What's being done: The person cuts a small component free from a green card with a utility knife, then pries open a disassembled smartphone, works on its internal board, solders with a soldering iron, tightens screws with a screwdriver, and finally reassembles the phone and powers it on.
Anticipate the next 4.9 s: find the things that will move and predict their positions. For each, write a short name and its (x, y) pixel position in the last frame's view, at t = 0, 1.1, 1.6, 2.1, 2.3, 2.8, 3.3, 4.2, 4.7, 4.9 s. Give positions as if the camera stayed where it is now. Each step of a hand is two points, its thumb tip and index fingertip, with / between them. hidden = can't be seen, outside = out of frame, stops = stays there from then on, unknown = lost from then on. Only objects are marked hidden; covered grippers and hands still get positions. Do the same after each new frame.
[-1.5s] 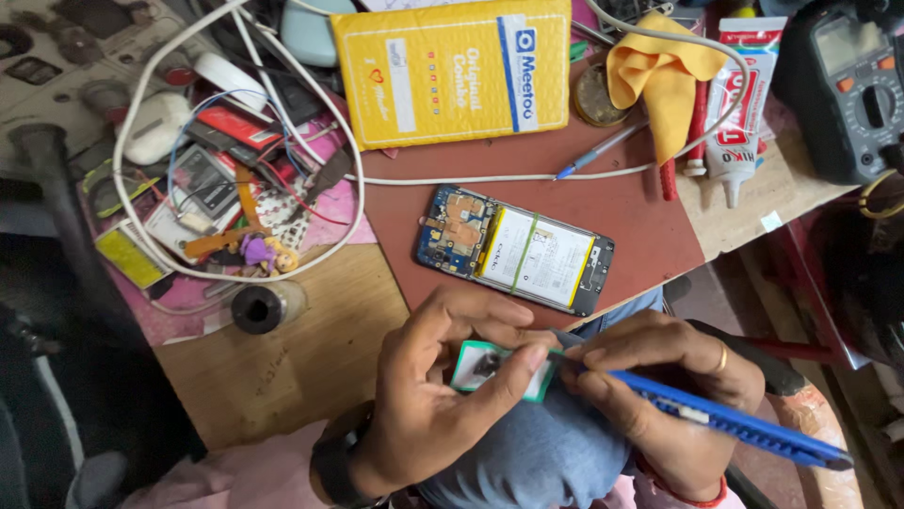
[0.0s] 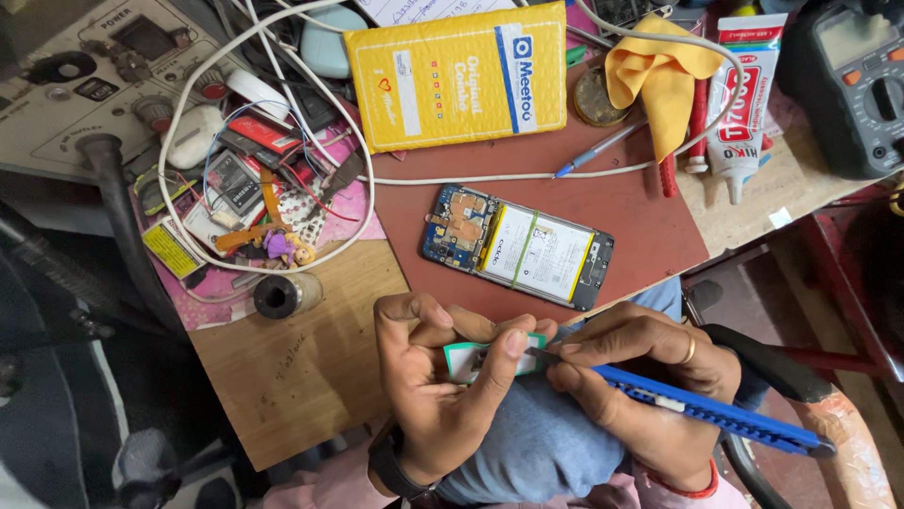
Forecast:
green-edged card packet: (494, 359) (506, 347) (507, 340) (506, 344) stops
blue utility knife: (699, 406) (703, 391) (690, 381) (689, 387) (694, 383) (688, 381) (688, 384) (694, 383) (697, 379) (697, 376)
left hand: (515, 338)/(451, 313) (522, 330)/(470, 308) (504, 327)/(484, 311) (505, 329)/(483, 327) stops
right hand: (569, 372)/(579, 355) (574, 358)/(588, 343) (566, 354)/(580, 335) (568, 361)/(582, 340) (571, 359)/(578, 339) (567, 359)/(575, 339) (567, 365)/(580, 345) (572, 358)/(587, 340) (567, 363)/(576, 343) (569, 367)/(572, 346)

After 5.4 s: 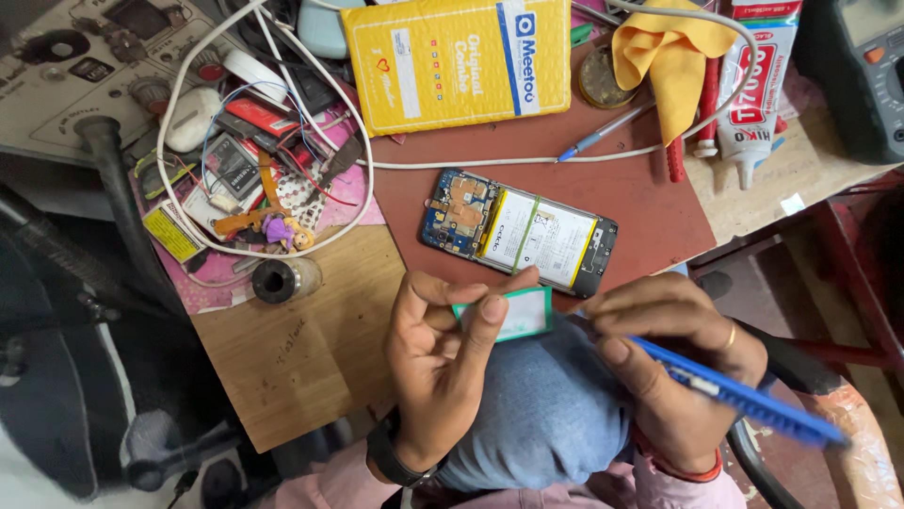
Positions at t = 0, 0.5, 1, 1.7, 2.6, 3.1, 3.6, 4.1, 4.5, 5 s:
blue utility knife: (720, 386) (693, 428) (654, 418) (644, 407) (643, 411) (687, 380) (699, 383) (695, 380) (695, 375) (699, 381)
small metal component: hidden (505, 317) (515, 316) hidden (530, 317) (535, 317) (547, 321) (548, 319) (550, 317) (552, 308)
left hand: (494, 303)/(474, 295) (513, 328)/(514, 264) (512, 329)/(500, 302) (502, 329)/(489, 309) (518, 337)/(498, 298) (526, 331)/(504, 286) (533, 331)/(505, 287) (532, 325)/(494, 280) (533, 325)/(499, 279) (531, 316)/(501, 272)
right hand: (600, 338)/(605, 326) (594, 339)/(594, 316) (560, 341)/(566, 304) (553, 330)/(567, 306) (552, 323)/(550, 311) (556, 333)/(553, 302) (564, 335)/(570, 314) (564, 332)/(566, 311) (567, 323)/(571, 309) (567, 319)/(569, 289)

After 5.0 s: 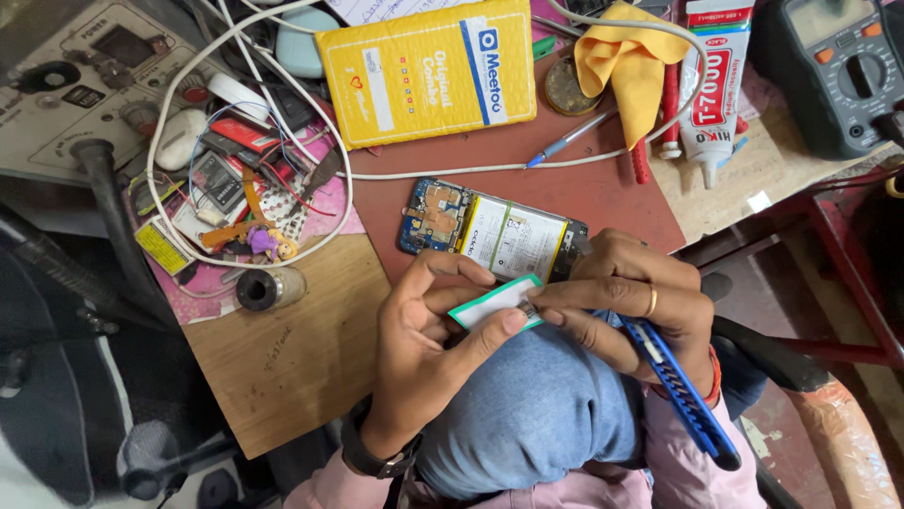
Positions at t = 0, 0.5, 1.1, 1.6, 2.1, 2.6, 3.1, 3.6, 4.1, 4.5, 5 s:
green-edged card packet: (496, 307) (498, 303) (487, 299) (493, 302) (494, 299) (491, 287) (498, 283) (501, 289) (511, 292) (521, 295) (480, 277)
blue utility knife: (672, 376) (672, 371) (662, 365) (677, 359) (648, 368) (673, 289) (681, 410) (653, 386) (673, 389) (692, 391) (794, 374)
small metal component: (528, 308) (525, 305) hidden hidden (530, 296) (605, 219) stops
left hand: (512, 318)/(483, 276) (510, 318)/(473, 265) (501, 310)/(468, 275) (516, 310)/(478, 268) (513, 309)/(475, 267) (498, 300)/(470, 262) (509, 306)/(475, 259) (518, 305)/(500, 265) (526, 306)/(521, 269) (530, 306)/(530, 264) (479, 293)/(472, 264)
right hand: (545, 319)/(545, 289) (544, 323)/(547, 300) (532, 312)/(530, 287) (543, 313)/(540, 282) (538, 295)/(545, 278) (613, 225)/(626, 210) (586, 307)/(593, 285) (539, 316)/(541, 278) (543, 338)/(543, 281) (557, 331)/(552, 287) (652, 270)/(660, 227)

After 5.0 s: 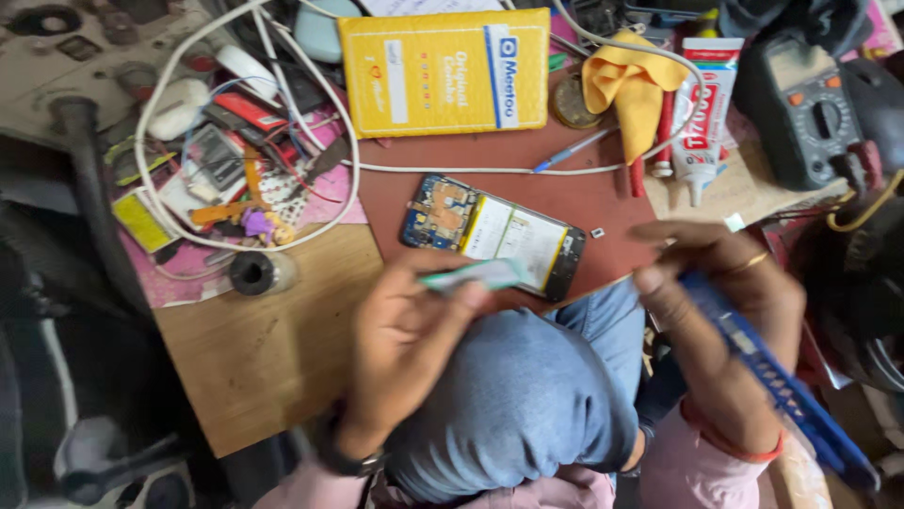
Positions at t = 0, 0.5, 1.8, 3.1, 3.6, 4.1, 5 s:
green-edged card packet: (475, 277) (367, 302) hidden (361, 302) hidden hidden hidden
blue utility knife: (770, 375) (645, 313) (725, 245) (570, 165) stops
small metal component: (597, 233) hidden (483, 246) hidden (456, 292) (452, 281) (452, 281)
red screwdriver: (664, 130) (664, 130) (664, 130) (664, 130) (664, 130) (664, 130) (524, 197)
left hand: (472, 293)/(466, 264) (385, 311)/(362, 262) (471, 269)/(479, 242) (481, 311)/(473, 299) (454, 296)/(445, 283) (441, 281)/(447, 189) (461, 222)/(485, 188)
right hand: (637, 279)/(646, 240) (604, 248)/(605, 223) (749, 196)/(690, 236) (538, 310)/(549, 208) (718, 169)/(726, 160) (670, 180)/(697, 175) (578, 187)/(549, 170)

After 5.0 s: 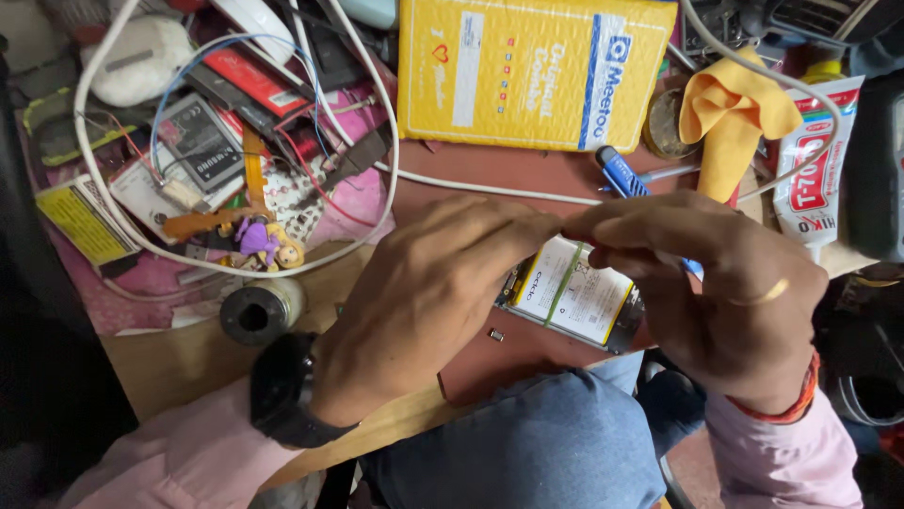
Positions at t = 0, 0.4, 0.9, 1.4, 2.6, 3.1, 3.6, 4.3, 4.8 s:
red screwdriver: (586, 238) (569, 226) (573, 225) hidden (624, 214) (613, 223) (636, 237) (667, 256) (662, 253)
left hand: (502, 252)/(540, 218) (531, 241)/(541, 210) (542, 241)/(543, 211) (508, 235)/(525, 187) (500, 247)/(523, 218) (490, 243)/(520, 211) (502, 234)/(522, 214) (490, 234)/(491, 234) (485, 231)/(502, 176)
right hand: (658, 242)/(633, 220) (607, 214)/(605, 202) (594, 216)/(611, 201) (621, 305)/(561, 215) (658, 247)/(576, 173) (651, 265)/(557, 189) (635, 315)/(569, 220) (732, 318)/(697, 250) (673, 257)/(681, 241)

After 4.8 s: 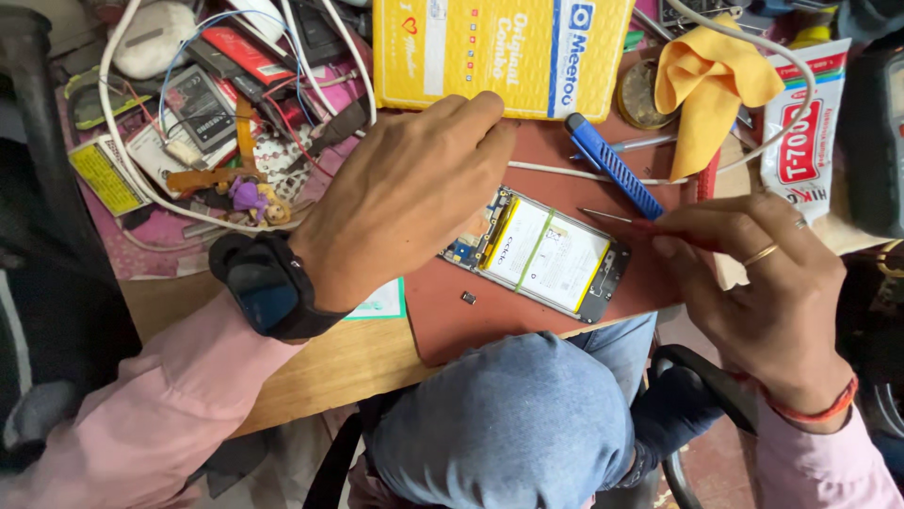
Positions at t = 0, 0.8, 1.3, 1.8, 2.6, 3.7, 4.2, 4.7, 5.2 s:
blue utility knife: (614, 168) (614, 168) (614, 168) (614, 168) (614, 168) (793, 421) (729, 436) (757, 377) (745, 344)
opened smartphone: (534, 250) (534, 250) (534, 250) (527, 248) (563, 315) (526, 381) stops
red screwdriver: (647, 226) (656, 111) (673, 127) stops
left hand: (474, 207)/(487, 151) (478, 153)/(466, 147) (481, 162)/(471, 154) (487, 144)/(480, 135) (583, 326)/(609, 290) (559, 373)/(587, 337) (557, 377)/(586, 342) (555, 388)/(582, 350) (556, 396)/(584, 361)
right hand: (664, 235)/(668, 215) (652, 116)/(660, 109) (584, 241)/(605, 208) (562, 294)/(566, 192) (578, 358)/(612, 309) (702, 371)/(744, 349) (639, 383)/(663, 371) (670, 362)/(668, 345) (688, 357)/(667, 336)

